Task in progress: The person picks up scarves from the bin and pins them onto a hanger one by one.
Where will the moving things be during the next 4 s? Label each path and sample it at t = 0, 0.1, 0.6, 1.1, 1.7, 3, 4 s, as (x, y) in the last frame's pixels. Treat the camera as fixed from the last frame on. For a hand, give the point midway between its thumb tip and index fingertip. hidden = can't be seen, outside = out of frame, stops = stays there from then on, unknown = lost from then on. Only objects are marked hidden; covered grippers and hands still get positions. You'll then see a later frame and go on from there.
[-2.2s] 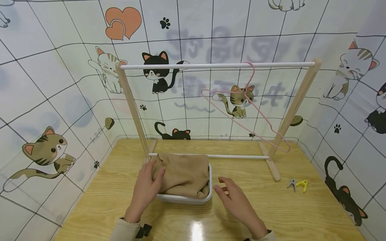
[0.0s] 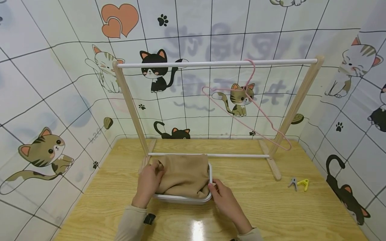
left hand: (165, 171) (164, 172) (164, 164) (165, 163) (166, 165) (165, 156) (167, 151)
right hand: (210, 183) (210, 183) (211, 182) (210, 183) (209, 184) (232, 171) (255, 153)

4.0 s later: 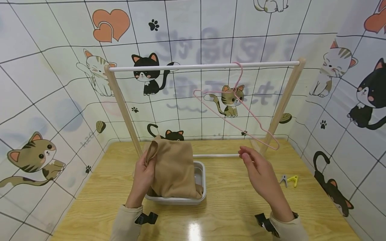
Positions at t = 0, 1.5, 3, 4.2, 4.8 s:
right hand: (245, 151) (277, 133) (263, 133) (259, 135) (259, 135)

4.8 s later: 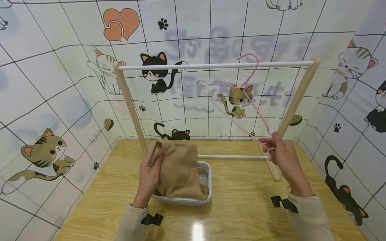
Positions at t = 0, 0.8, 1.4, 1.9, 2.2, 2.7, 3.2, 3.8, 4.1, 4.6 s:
tan scarf: (178, 169) (177, 170) (178, 169) (181, 165) (183, 162) (185, 160) (187, 159) stops
pink wire hanger: (242, 106) (231, 121) (222, 129) (215, 133) (211, 134) (205, 136) (202, 136) (198, 140) (195, 143) (198, 145)
left hand: (166, 154) (164, 152) (164, 153) (167, 145) (169, 143) (172, 134) (176, 132) (183, 133) (185, 134) (186, 130)
right hand: (269, 137) (262, 148) (255, 154) (249, 156) (246, 157) (243, 159) (242, 159) (239, 162) (238, 164) (239, 168)

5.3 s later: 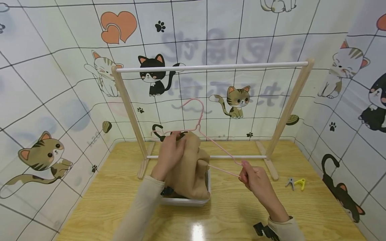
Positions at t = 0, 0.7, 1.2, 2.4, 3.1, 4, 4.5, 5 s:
tan scarf: (188, 166) (186, 166) (187, 167) (184, 162) (183, 169) (183, 172) (180, 171) (178, 171)
pink wire hanger: (197, 146) (197, 145) (195, 144) (190, 148) (190, 151) (192, 146) stops
left hand: (185, 136) (177, 156) (182, 160) (175, 133) (178, 141) (177, 154) (170, 151) (168, 148)

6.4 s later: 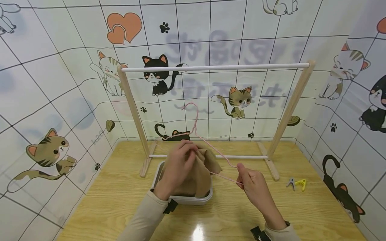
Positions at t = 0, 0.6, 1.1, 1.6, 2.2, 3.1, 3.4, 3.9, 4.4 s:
tan scarf: (193, 171) (191, 173) (191, 172) (194, 173) (192, 172) (184, 168) (183, 171) (188, 174) (188, 176)
pink wire hanger: (195, 149) (194, 148) (188, 150) (199, 141) (198, 141) (195, 145) (194, 144) (192, 139) (192, 140)
left hand: (198, 151) (202, 167) (216, 164) (178, 151) (177, 160) (174, 144) (171, 146) (193, 155) (196, 161)
right hand: (243, 177) (243, 175) (239, 176) (251, 172) (249, 170) (249, 174) (249, 172) (250, 164) (243, 163)

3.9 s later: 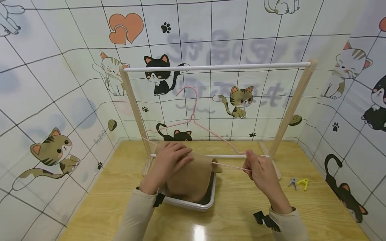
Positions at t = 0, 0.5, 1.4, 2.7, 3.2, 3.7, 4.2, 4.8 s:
tan scarf: (189, 173) (189, 175) (192, 180) (214, 163) (234, 156) (234, 169) (226, 184) (223, 187)
pink wire hanger: (194, 138) (194, 139) (206, 147) (240, 133) (257, 128) (258, 132) (234, 141) (225, 145)
white plastic bin: (186, 187) (186, 187) (186, 187) (177, 184) (171, 175) stops
left hand: (195, 155) (197, 160) (204, 166) (156, 174) (149, 168) (144, 161) (180, 166) (199, 170)
right hand: (251, 163) (245, 162) (243, 169) (282, 167) (303, 163) (305, 166) (289, 166) (287, 162)

